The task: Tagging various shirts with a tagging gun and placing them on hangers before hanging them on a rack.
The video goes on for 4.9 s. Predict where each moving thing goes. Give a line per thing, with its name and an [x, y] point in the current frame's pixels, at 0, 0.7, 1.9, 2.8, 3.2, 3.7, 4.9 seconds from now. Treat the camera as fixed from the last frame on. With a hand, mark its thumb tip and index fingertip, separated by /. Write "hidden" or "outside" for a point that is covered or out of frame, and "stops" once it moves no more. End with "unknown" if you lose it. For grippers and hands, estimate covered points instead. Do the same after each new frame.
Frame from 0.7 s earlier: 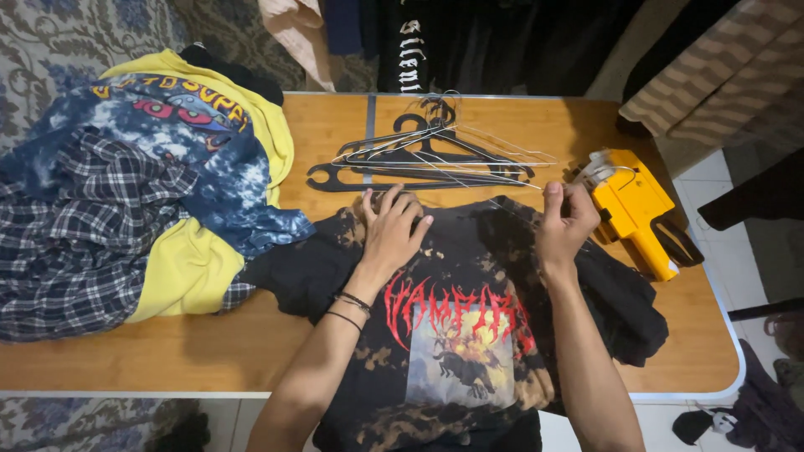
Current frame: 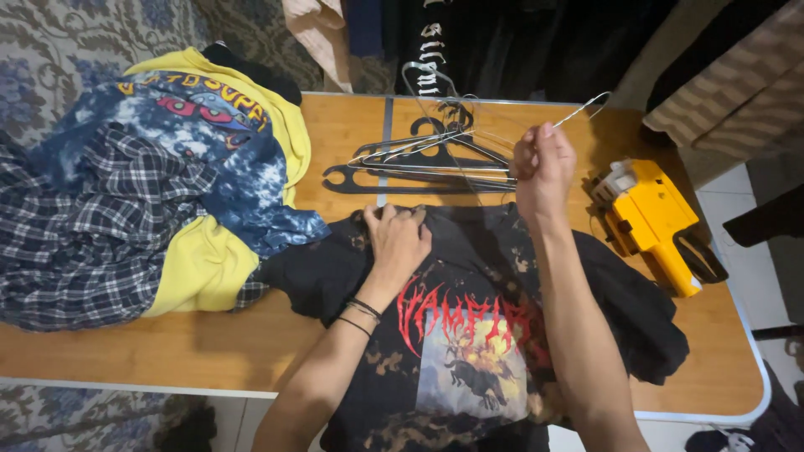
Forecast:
silver wire hanger: [505, 141] [503, 199] [504, 199] [490, 194] [459, 180] [460, 184] [466, 179]
left hand: [424, 226]/[421, 212] [404, 224]/[405, 192] [399, 209]/[401, 181] [398, 207]/[394, 198] [378, 194]/[377, 189] [375, 193]/[371, 194] [381, 197]/[378, 194]
right hand: [550, 125]/[530, 141] [497, 168]/[509, 189] [495, 175]/[515, 190] [478, 176]/[489, 187] [534, 195]/[537, 191] [558, 215]/[556, 216] [536, 199]/[545, 180]

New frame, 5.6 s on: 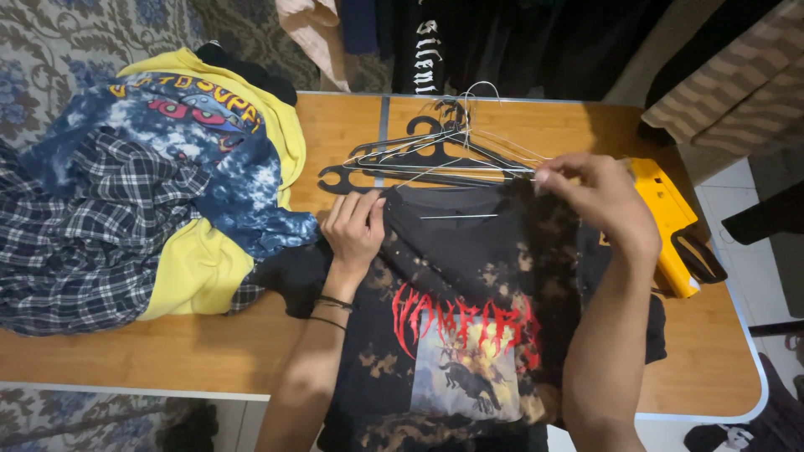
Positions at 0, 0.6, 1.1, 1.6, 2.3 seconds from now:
silver wire hanger: [465, 180] [465, 174] [514, 184] [561, 161] [497, 174]
black bleached t-shirt with red Vampire print: [464, 316] [473, 320] [473, 320] [496, 340] [469, 338]
left hand: [381, 197]/[378, 194] [373, 194]/[370, 188] [377, 187]/[375, 187] [403, 180]/[397, 164] [372, 188]/[365, 178]
right hand: [544, 177]/[546, 171] [573, 184]/[569, 175] [612, 206]/[613, 198] [696, 174]/[696, 172] [631, 178]/[639, 172]

